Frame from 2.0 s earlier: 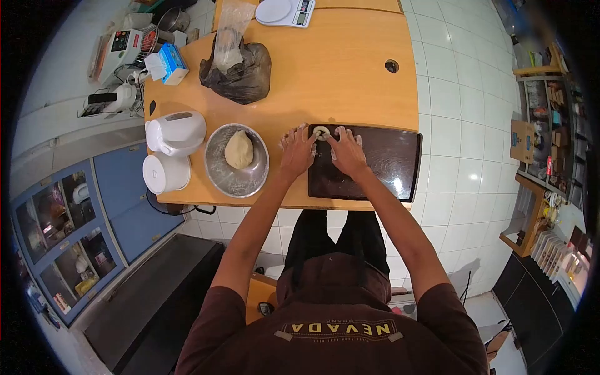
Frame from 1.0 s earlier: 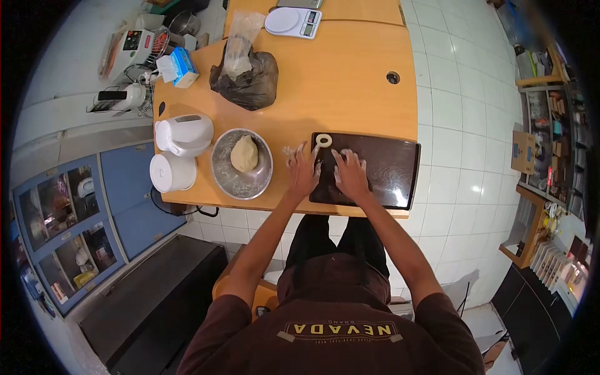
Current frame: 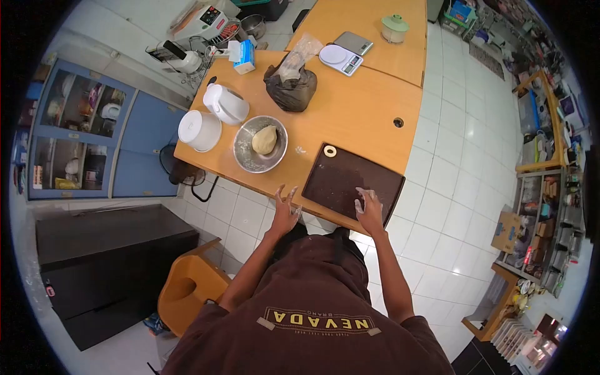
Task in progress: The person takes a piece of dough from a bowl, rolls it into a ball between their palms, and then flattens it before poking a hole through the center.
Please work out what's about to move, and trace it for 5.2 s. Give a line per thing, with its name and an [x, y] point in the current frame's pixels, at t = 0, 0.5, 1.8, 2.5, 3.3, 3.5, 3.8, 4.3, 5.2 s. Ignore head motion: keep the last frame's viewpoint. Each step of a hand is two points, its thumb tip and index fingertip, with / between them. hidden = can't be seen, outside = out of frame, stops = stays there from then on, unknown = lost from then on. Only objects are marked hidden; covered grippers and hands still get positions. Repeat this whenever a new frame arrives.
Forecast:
large lump of dough: [264, 140] [264, 140] [266, 137] [262, 145] [263, 151] stops
left hand: [300, 206]/[296, 185] [234, 201]/[226, 187] [259, 152]/[257, 133] [255, 157]/[255, 136] [258, 165]/[262, 142] [261, 165]/[263, 142] [262, 164]/[265, 144] [263, 162]/[266, 141] [263, 162]/[272, 147]
right hand: [357, 202]/[358, 189] [280, 193]/[278, 181] [266, 140]/[279, 131] [257, 146]/[270, 136] [261, 157]/[266, 145] [263, 155]/[266, 147] [260, 154]/[264, 148] [260, 153]/[267, 144] [261, 153]/[263, 150]

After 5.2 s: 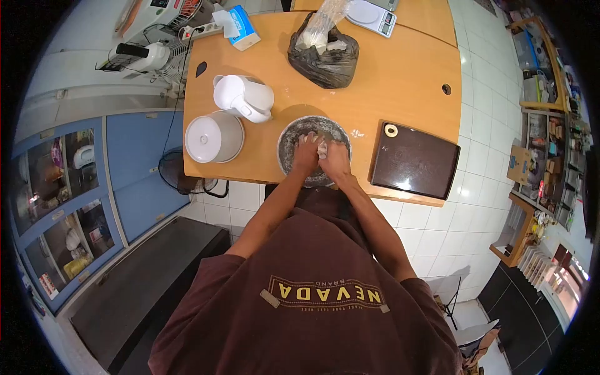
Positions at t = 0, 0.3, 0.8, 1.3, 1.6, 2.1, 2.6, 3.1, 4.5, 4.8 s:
small piece of dough: hidden hidden hidden hidden hidden [339, 143] [319, 149] [316, 157] [390, 249] [422, 236]
left hand: [316, 157]/[321, 137] [319, 157]/[323, 137] [324, 152]/[328, 133] [326, 151]/[329, 135] [324, 152]/[329, 135] [322, 149]/[316, 123] [285, 119]/[329, 113] [277, 120]/[331, 105] [380, 235]/[391, 232] [426, 200]/[450, 201]
right hand: [324, 153]/[324, 149] [328, 157]/[328, 150] [332, 155]/[336, 143] [333, 153]/[332, 145] [332, 157]/[333, 151] [339, 147]/[340, 136] [319, 157]/[321, 144] [327, 175]/[329, 160] [392, 257]/[397, 247] [423, 245]/[433, 233]

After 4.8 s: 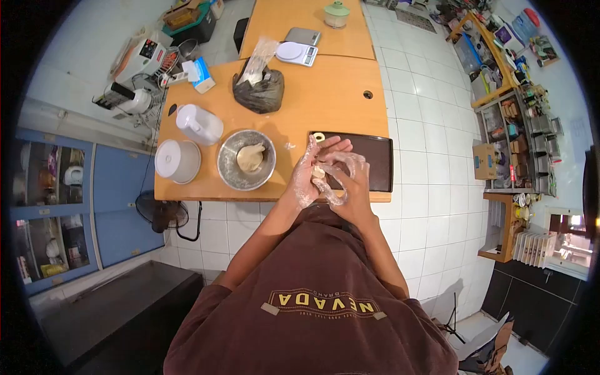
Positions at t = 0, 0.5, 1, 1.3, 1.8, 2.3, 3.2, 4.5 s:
left hand: [308, 137]/[339, 139] [343, 105]/[363, 98] [313, 116]/[339, 86] [359, 129]/[362, 95] [320, 111]/[339, 90] [299, 97]/[331, 78] [296, 98]/[329, 70] [320, 102]/[355, 79]
right hand: [324, 183]/[324, 163] [349, 144]/[360, 102] [358, 138]/[361, 98] [371, 135]/[373, 96] [355, 137]/[354, 95] [343, 130]/[349, 89] [338, 114]/[354, 76] [352, 121]/[365, 75]

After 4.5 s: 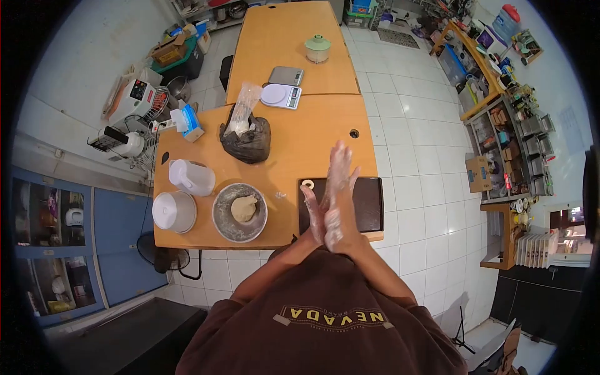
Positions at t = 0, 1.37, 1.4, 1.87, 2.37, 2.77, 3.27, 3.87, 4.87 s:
left hand: [294, 192]/[332, 149] [279, 222]/[311, 149] [273, 218]/[305, 145] [297, 227]/[319, 153] [307, 222]/[324, 151] [276, 187]/[301, 146] [281, 192]/[309, 139] [284, 197]/[307, 138] [308, 220]/[327, 150]
right hand: [325, 212]/[338, 153] [353, 217]/[351, 154] [348, 218]/[346, 157] [366, 210]/[353, 152] [358, 212]/[356, 161] [339, 228]/[329, 173] [349, 218]/[338, 163] [347, 218]/[337, 167] [362, 200]/[345, 149]

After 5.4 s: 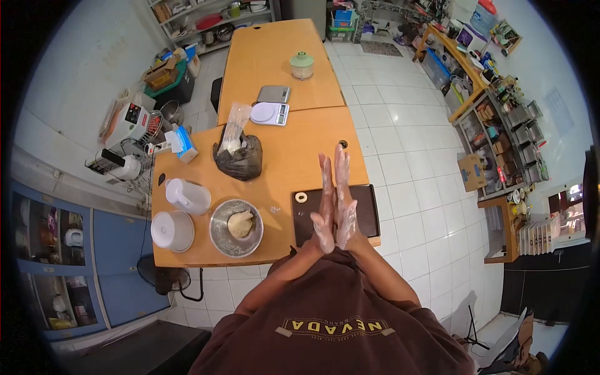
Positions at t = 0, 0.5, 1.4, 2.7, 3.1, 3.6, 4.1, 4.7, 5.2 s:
left hand: [307, 221]/[321, 159] [294, 200]/[313, 161] [281, 196]/[297, 154] [282, 182]/[304, 150] [269, 185]/[294, 140] [273, 186]/[295, 150] [272, 187]/[291, 145] [277, 187]/[296, 147] [280, 193]/[298, 146]
right hand: [348, 206]/[337, 154] [328, 223]/[320, 171] [322, 208]/[317, 166] [314, 221]/[316, 171] [320, 212]/[323, 166] [318, 219]/[323, 168] [320, 224]/[318, 173] [342, 219]/[322, 169] [350, 226]/[328, 172]

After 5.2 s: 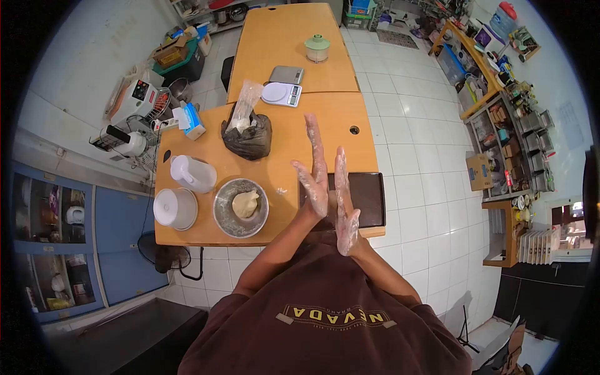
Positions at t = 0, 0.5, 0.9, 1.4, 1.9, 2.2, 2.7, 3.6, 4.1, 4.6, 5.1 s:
small piece of dough: hidden hidden [330, 199] [333, 194] [324, 194] [321, 201] [325, 200] [315, 204] stops
left hand: [295, 173]/[314, 127] [282, 171]/[313, 137] [287, 170]/[319, 136] [309, 162]/[344, 150] [301, 159]/[334, 143] [298, 158]/[332, 145] [312, 163]/[347, 159] [304, 170]/[336, 144] [313, 181]/[336, 144] [307, 171]/[324, 143] [303, 177]/[314, 141]
right hand: [366, 214]/[345, 155] [352, 210]/[336, 155] [342, 198]/[335, 149] [346, 183]/[348, 137] [331, 207]/[329, 187] [327, 211]/[326, 191] [333, 208]/[332, 189] [328, 212]/[329, 200] [328, 211]/[327, 203] [334, 208]/[333, 199] [327, 210]/[328, 200]

